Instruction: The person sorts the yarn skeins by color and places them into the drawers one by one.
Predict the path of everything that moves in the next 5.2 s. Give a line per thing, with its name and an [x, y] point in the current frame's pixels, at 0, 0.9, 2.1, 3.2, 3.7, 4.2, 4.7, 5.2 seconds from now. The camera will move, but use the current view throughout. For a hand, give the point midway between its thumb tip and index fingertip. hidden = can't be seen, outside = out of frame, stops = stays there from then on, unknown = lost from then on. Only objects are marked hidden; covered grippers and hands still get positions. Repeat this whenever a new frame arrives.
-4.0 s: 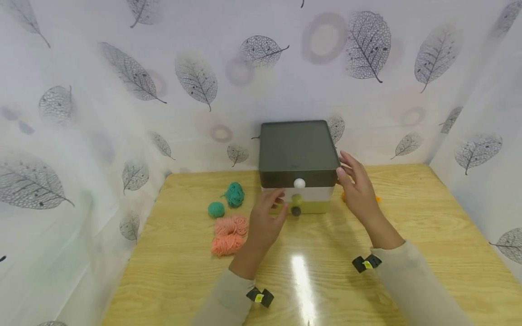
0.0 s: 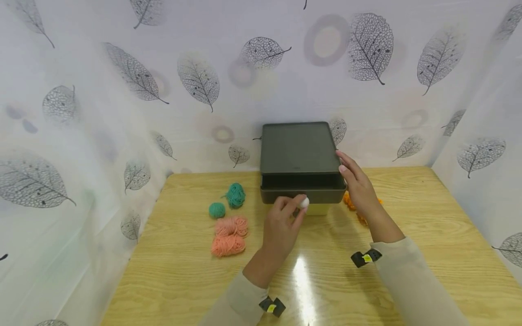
left hand: [306, 204] [307, 212] [285, 225] [254, 237] [242, 242] [234, 244] stops

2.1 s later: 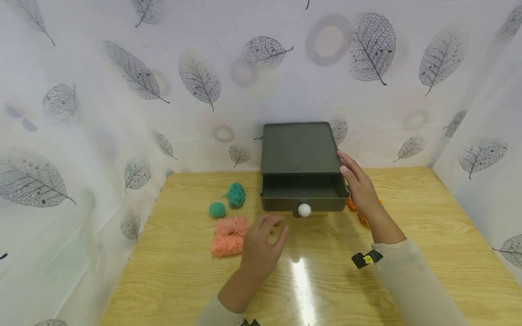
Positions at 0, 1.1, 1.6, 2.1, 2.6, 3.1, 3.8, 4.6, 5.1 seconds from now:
bright coral yarn skein: [228, 245] [228, 245] [228, 245] [232, 245] [233, 246] [233, 246] [233, 237] [241, 210] [249, 196]
left hand: [286, 226] [254, 237] [242, 242] [234, 244] [233, 244] [234, 244] [233, 237] [241, 210] [246, 195]

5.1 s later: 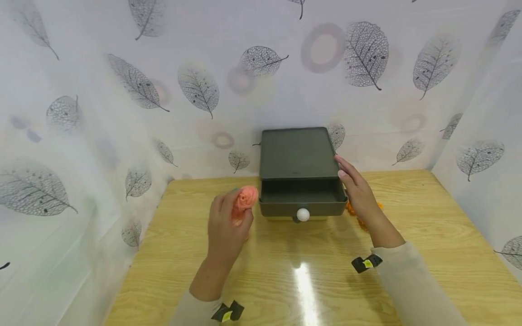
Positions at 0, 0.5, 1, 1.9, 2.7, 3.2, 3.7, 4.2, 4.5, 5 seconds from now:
bright coral yarn skein: [244, 202] [266, 189] [291, 182] [322, 183] [327, 189] [328, 192] stops
left hand: [245, 201] [267, 189] [294, 182] [325, 184] [329, 189] [330, 191] [328, 190] [331, 193] stops

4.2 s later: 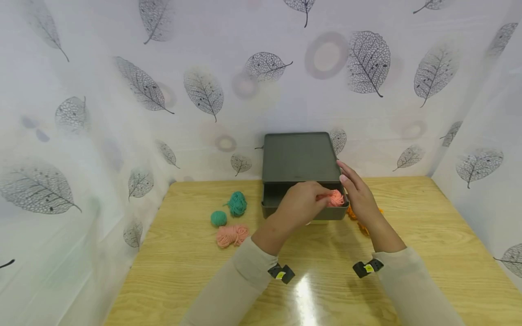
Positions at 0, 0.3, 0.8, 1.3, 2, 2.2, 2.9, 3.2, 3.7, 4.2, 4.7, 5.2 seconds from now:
left hand: [333, 197] [333, 196] [333, 197] [330, 192] [304, 182] [291, 181] [256, 179] [253, 184] [249, 197] [242, 210] [235, 224] [232, 230]

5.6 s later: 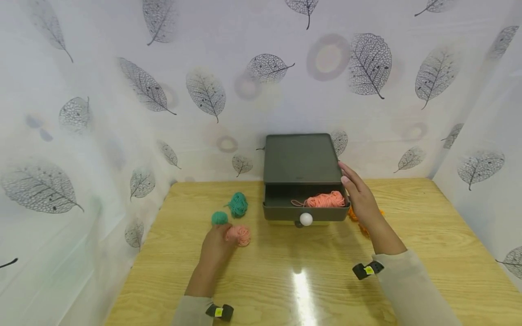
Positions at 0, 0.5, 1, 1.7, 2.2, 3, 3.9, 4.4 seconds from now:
pale pink yarn skein: [236, 235] [236, 236] [235, 233] [232, 225] [231, 217] [237, 205] [249, 193] [264, 188]
left hand: [233, 233] [233, 234] [232, 232] [229, 225] [228, 219] [233, 206] [246, 194] [260, 190]

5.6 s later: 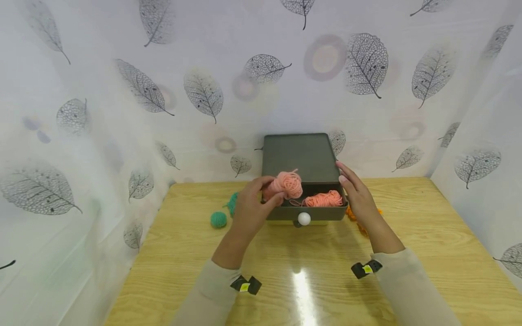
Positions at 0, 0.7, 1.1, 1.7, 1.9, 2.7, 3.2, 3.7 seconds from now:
pale pink yarn skein: [284, 187] [288, 194] [288, 198] stops
left hand: [280, 188] [284, 194] [283, 198] [282, 199] [282, 199] [270, 192] [264, 190] [266, 195]

